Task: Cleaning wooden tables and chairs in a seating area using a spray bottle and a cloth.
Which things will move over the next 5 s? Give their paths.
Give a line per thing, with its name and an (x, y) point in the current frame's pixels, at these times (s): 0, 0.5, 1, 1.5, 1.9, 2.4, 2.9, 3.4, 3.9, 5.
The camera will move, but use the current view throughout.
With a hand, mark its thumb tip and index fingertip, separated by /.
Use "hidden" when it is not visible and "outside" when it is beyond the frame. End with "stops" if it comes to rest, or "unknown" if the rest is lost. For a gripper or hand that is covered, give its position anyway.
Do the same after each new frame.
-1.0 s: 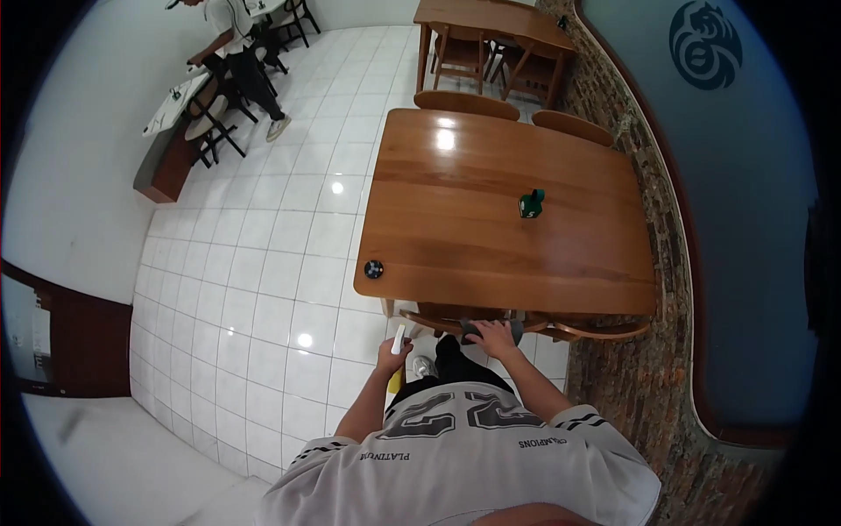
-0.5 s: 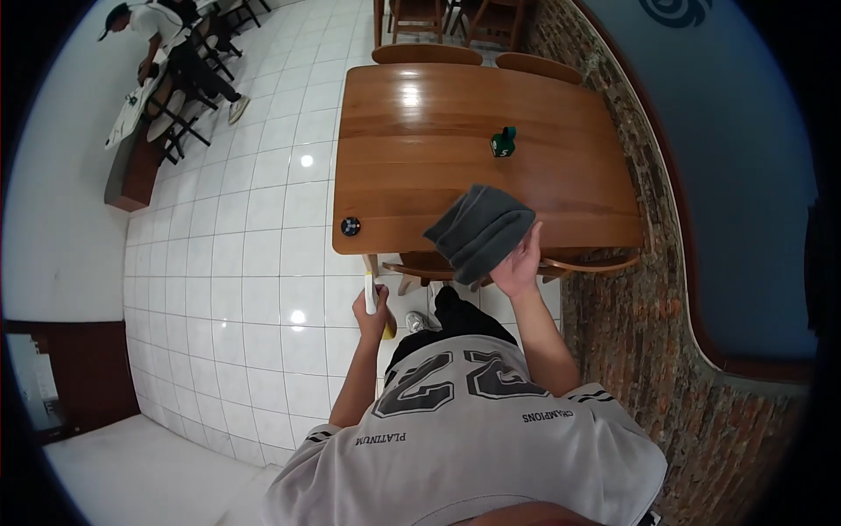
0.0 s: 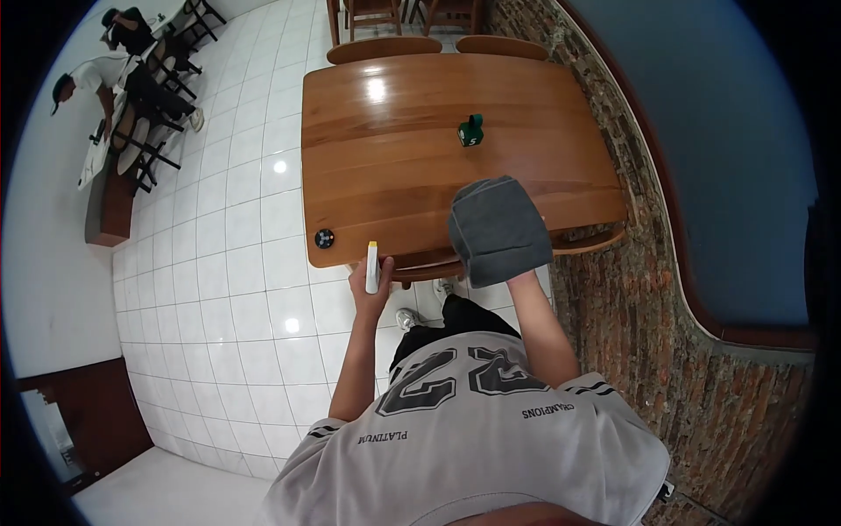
dark gray cloth: (498, 230) (443, 222) (495, 211) (530, 218) (445, 231) (363, 215) (352, 178) (460, 226) (441, 213) (403, 119)
yellow spray bottle: (373, 274) (388, 234) (394, 220) (396, 218) (368, 231) (298, 267) (315, 255) (340, 219) (360, 226) (367, 176)
left hand: (389, 258)/(386, 259) (394, 245)/(393, 247) (391, 231)/(385, 236) (390, 231)/(386, 230) (384, 242)/(376, 236) (340, 281)/(334, 277) (354, 268)/(348, 259) (367, 226)/(358, 217) (380, 243)/(363, 234) (385, 217)/(360, 204)
right hand: (535, 215)/(500, 196) (424, 236)/(420, 216) (480, 224)/(476, 203) (511, 208)/(523, 196) (430, 255)/(427, 226) (355, 239)/(342, 217) (335, 196)/(331, 175) (444, 229)/(452, 211) (422, 228)/(418, 205) (385, 121)/(389, 104)

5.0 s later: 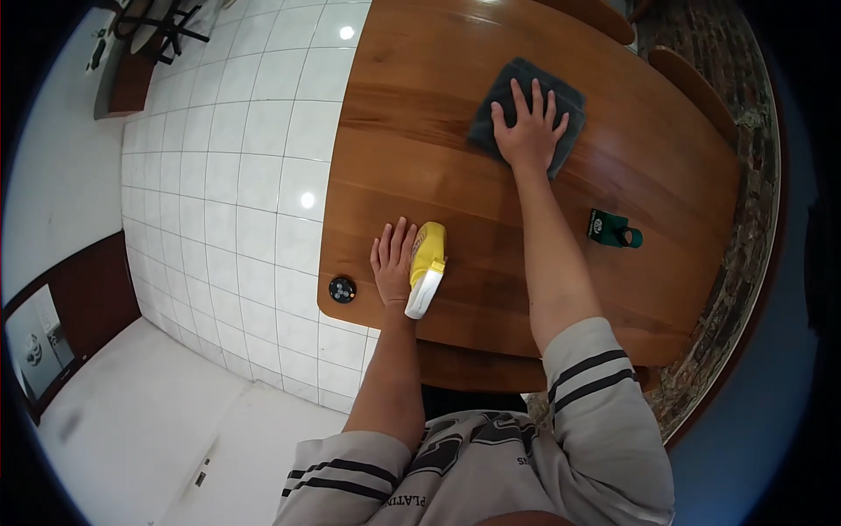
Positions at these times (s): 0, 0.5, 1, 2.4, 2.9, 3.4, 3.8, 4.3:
dark gray cloth: (527, 117) (557, 40) (514, 154) (478, 15) (511, 250) (475, 99) (429, 19) (460, 18)
right hand: (498, 105)/(515, 79) (515, 8)/(529, 2) (494, 152)/(510, 128) (438, 23)/outside (484, 256)/(497, 228) (448, 100)/(454, 71) (400, 13)/outside (427, 10)/outside

